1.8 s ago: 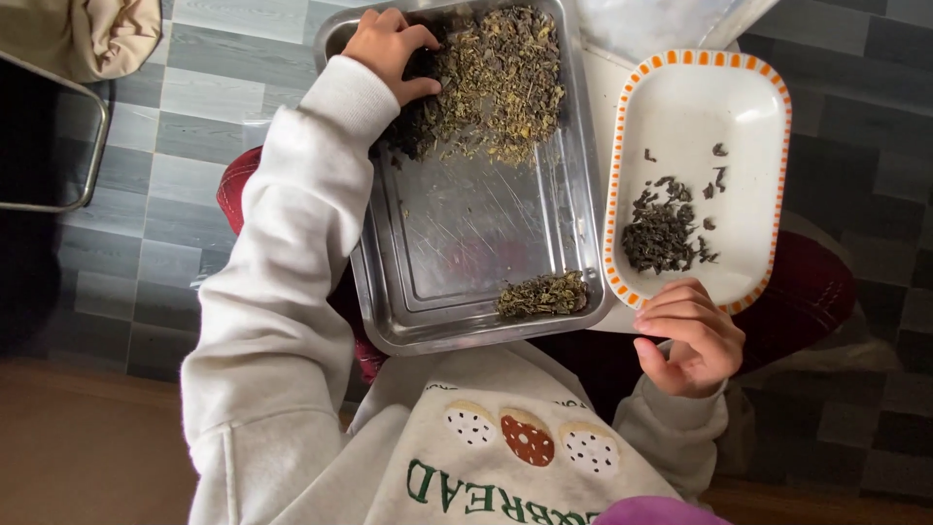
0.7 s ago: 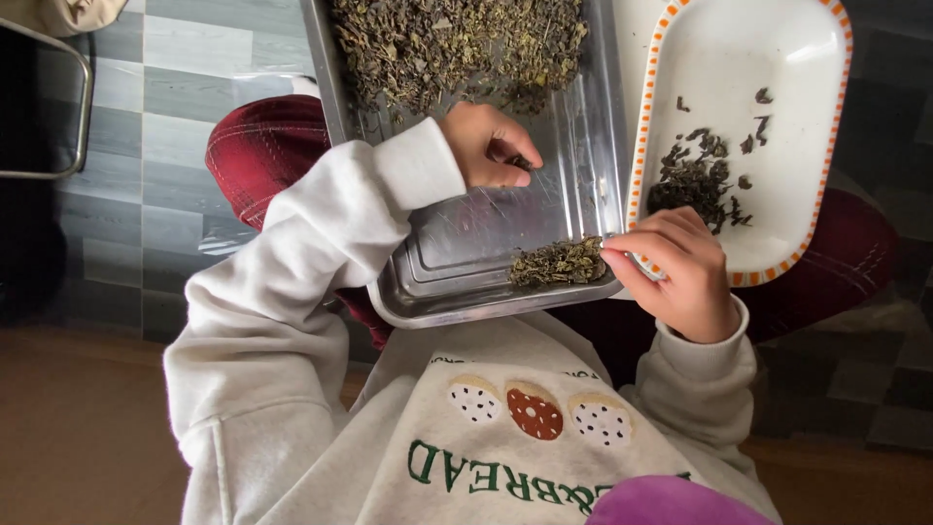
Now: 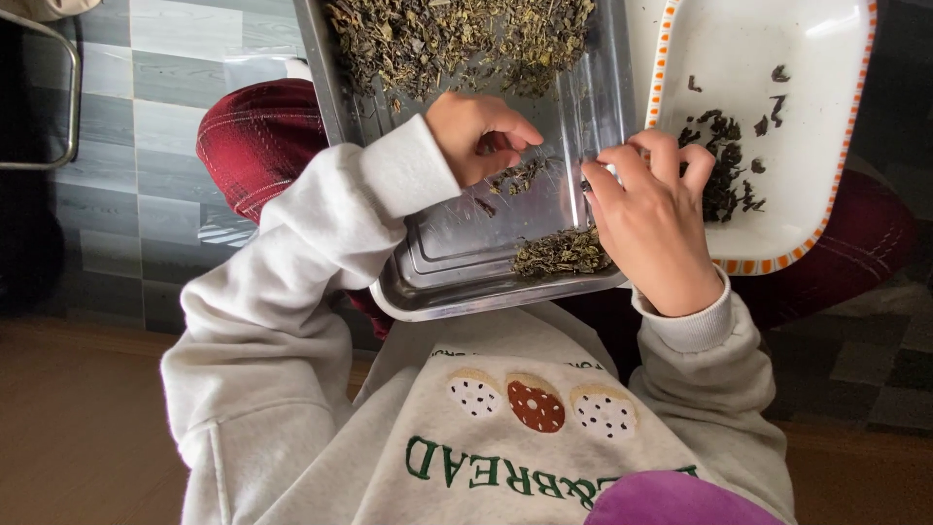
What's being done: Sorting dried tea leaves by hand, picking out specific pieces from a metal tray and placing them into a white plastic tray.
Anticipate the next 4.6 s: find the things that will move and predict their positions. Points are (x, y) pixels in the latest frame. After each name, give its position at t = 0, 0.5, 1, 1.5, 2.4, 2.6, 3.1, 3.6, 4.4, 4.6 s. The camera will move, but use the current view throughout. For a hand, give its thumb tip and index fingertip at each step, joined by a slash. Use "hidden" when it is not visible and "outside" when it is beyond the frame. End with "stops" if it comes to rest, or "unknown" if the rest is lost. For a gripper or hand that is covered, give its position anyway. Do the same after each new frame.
left hand: (519, 159)/(539, 142) (540, 178)/(540, 167) (537, 174)/(542, 171) (690, 185)/(718, 180) (500, 175)/(489, 166) (494, 167)/(492, 169) (502, 164)/(509, 157) (689, 188)/(715, 187) (491, 197)/(489, 195) (562, 170)/(550, 171)
right hand: (593, 187)/(591, 172) (592, 180)/(611, 183) (680, 188)/(687, 186) (784, 185)/(793, 187) (723, 194)/(709, 190) (718, 196)/(706, 190) (711, 197)/(701, 192) (850, 205)/(834, 210) (915, 234)/(871, 257) (929, 263)/(887, 277)

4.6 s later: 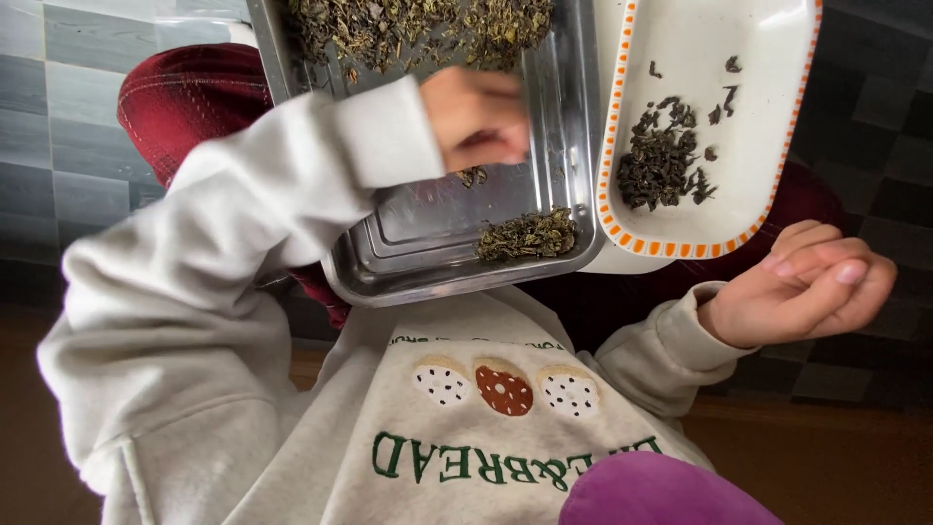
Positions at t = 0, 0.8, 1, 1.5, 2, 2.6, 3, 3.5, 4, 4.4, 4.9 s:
pinch of dried tea leaves: hidden hidden hidden hidden hidden (486, 54) (493, 154) (495, 157) (502, 162) (493, 155) (493, 155)
small heap of greenish tea leaves: (528, 236) (528, 236) (562, 242) (560, 239) (514, 245) stops
left hand: (527, 162)/(515, 163) (509, 249)/(510, 167) (536, 298)/(564, 222) (554, 285)/(572, 195) outside (486, 46)/(500, 52) (489, 152)/(507, 155) (475, 136)/(495, 142) (503, 187)/(484, 170) (475, 137)/(479, 144) (471, 116)/(493, 118)
right hand: (859, 260)/(822, 272) (581, 293)/(613, 244) (568, 282)/(594, 252) (583, 272)/(590, 246) (592, 266)/(596, 248) (588, 267)/(599, 249) (570, 239)/(585, 228) (509, 200)/(523, 182) (520, 179)/(523, 181) (536, 157)/(520, 143) (515, 156)/(516, 151)

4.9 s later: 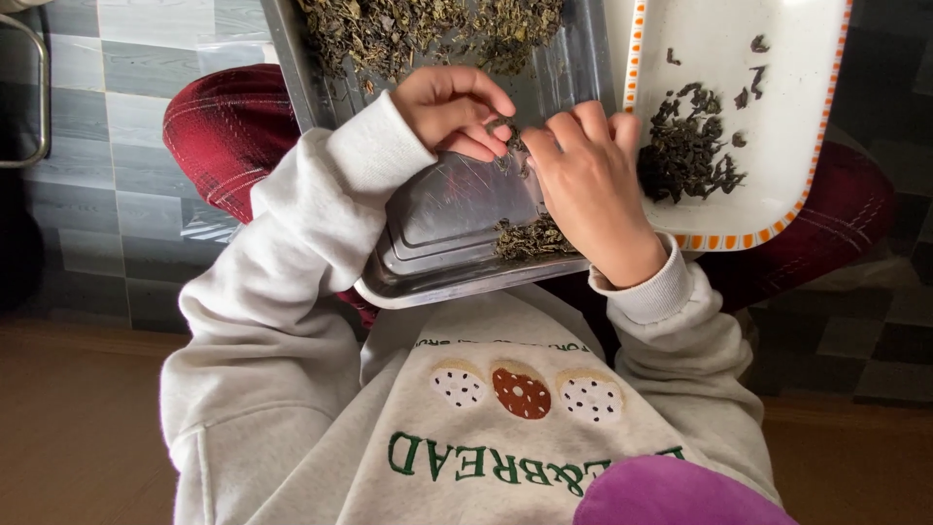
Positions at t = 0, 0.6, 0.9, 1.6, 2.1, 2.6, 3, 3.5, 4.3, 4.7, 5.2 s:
small bunch of dark tea leaves: (497, 124) (478, 125) (467, 126) (461, 125) (457, 124) (466, 122) (473, 120) hidden hidden (431, 109) (439, 119)
left hand: (487, 110)/(509, 110) (483, 50)/(498, 100) (498, 65)/(525, 114) (485, 148)/(485, 136) (487, 135)/(480, 134) (473, 102)/(450, 106) (498, 78)/(509, 105) (490, 133)/(476, 125) (466, 81)/(449, 92) (465, 73)/(457, 95) (473, 79)/(475, 110)
right hand: (532, 147)/(534, 142) (534, 141)/(534, 143) (491, 130)/(508, 123) (525, 138)/(523, 140) (536, 125)/(535, 136) (556, 138)/(551, 143) (503, 134)/(496, 135) (523, 149)/(519, 125) (524, 149)/(527, 144) (533, 149)/(533, 162) (518, 170)/(532, 172)

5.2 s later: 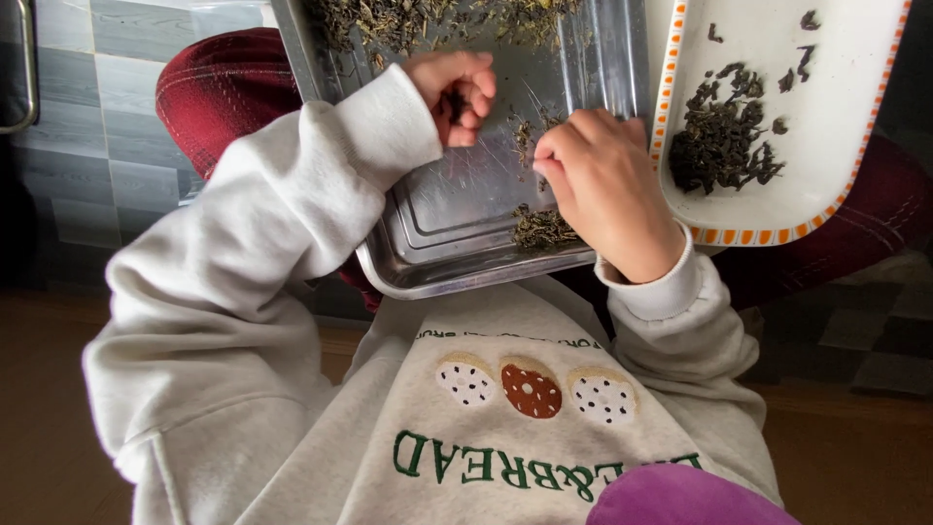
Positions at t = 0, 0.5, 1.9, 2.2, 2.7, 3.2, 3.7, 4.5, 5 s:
small heap of greenish tea leaves: (544, 226) (544, 226) (544, 226) (544, 226) (544, 226) (544, 226) (544, 226) (578, 231) (590, 214)
small bunch of dark tea leaves: (453, 102) hidden (514, 233) (444, 177) hidden hidden hidden hidden hidden
left hand: (492, 59)/(493, 94) (484, 59)/(453, 104) (534, 216)/(548, 206) (455, 128)/(462, 172) (404, 97)/(395, 137) outside/(767, 28) (782, 146)/(730, 135) (594, 212)/(604, 126) (610, 220)/(619, 152)
right hand: (537, 160)/(551, 162) (574, 133)/(572, 121) (530, 250)/(505, 243) (660, 191)/(674, 148) (642, 184)/(660, 161) (654, 186)/(657, 175) (656, 183)/(657, 175) (631, 191)/(647, 177) (641, 193)/(657, 172)

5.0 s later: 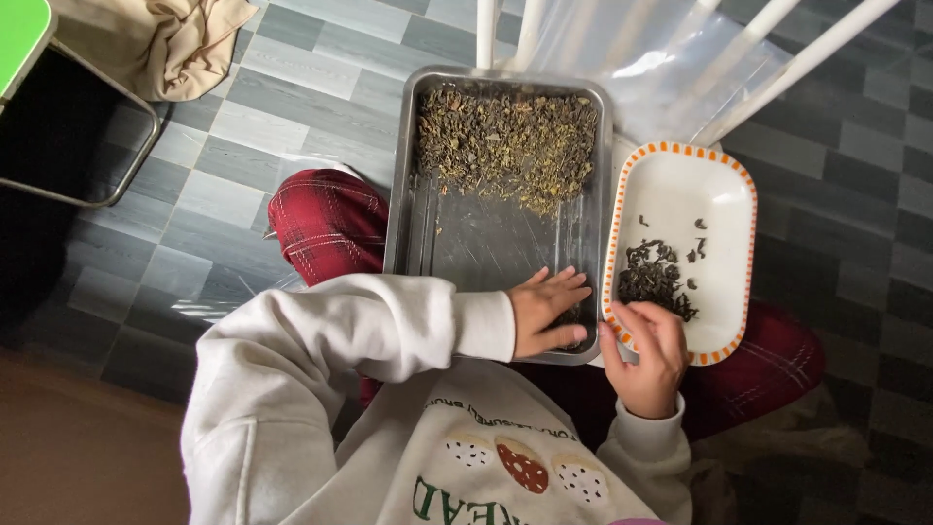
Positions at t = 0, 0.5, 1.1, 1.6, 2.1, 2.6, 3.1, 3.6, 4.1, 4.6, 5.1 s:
pinch of dried tea leaves: hidden hidden hidden hidden (562, 172) (554, 156) (545, 139) (539, 228) (534, 261) stops
small heap of greenish tea leaves: (569, 332) (541, 336) stops
left hand: (583, 341)/(590, 297) (650, 326)/(689, 322) (530, 221)/(551, 190) (581, 183)/(595, 135) (560, 181)/(573, 164) unknown
right hand: (605, 324)/(616, 309) (823, 380)/(743, 293) (837, 356)/(767, 267) (798, 342)/(747, 283) (788, 343)/(752, 285) (765, 326)/(731, 278) (752, 320)/(718, 278) (693, 294)/(654, 263) (580, 285)/(578, 265) (534, 289)/(535, 288) (544, 287)/(548, 290)

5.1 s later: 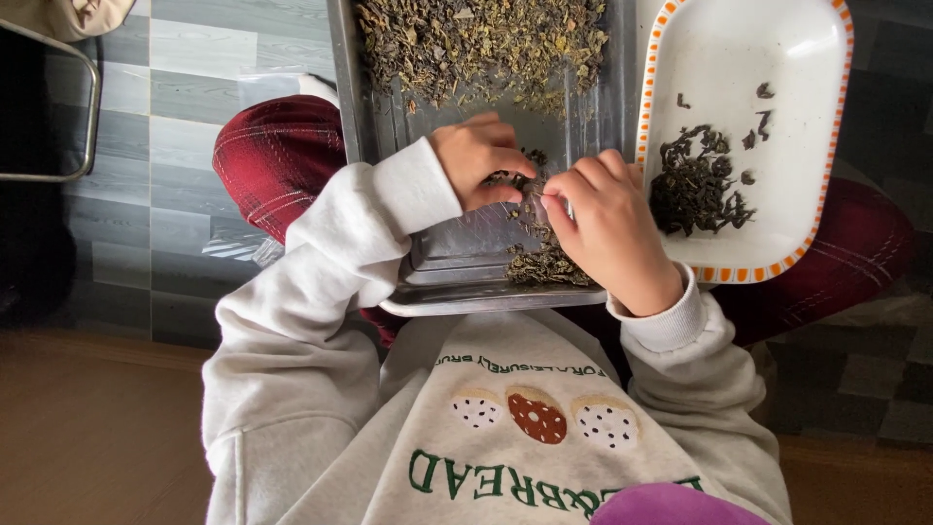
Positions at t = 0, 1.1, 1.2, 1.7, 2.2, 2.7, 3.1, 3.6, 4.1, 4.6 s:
left hand: (521, 195)/(524, 176) (656, 176)/(674, 165) (691, 175)/(711, 162) (528, 159)/(528, 152) (490, 186)/(480, 172) (486, 181)/(481, 164) (488, 174)/(478, 164) (486, 183)/(485, 172) (465, 139)/(469, 152) (487, 133)/(484, 126)
right hand: (547, 198)/(553, 201) (768, 199)/(730, 214) (777, 203)/(735, 213) (719, 201)/(701, 201) (627, 211)/(620, 204) stops

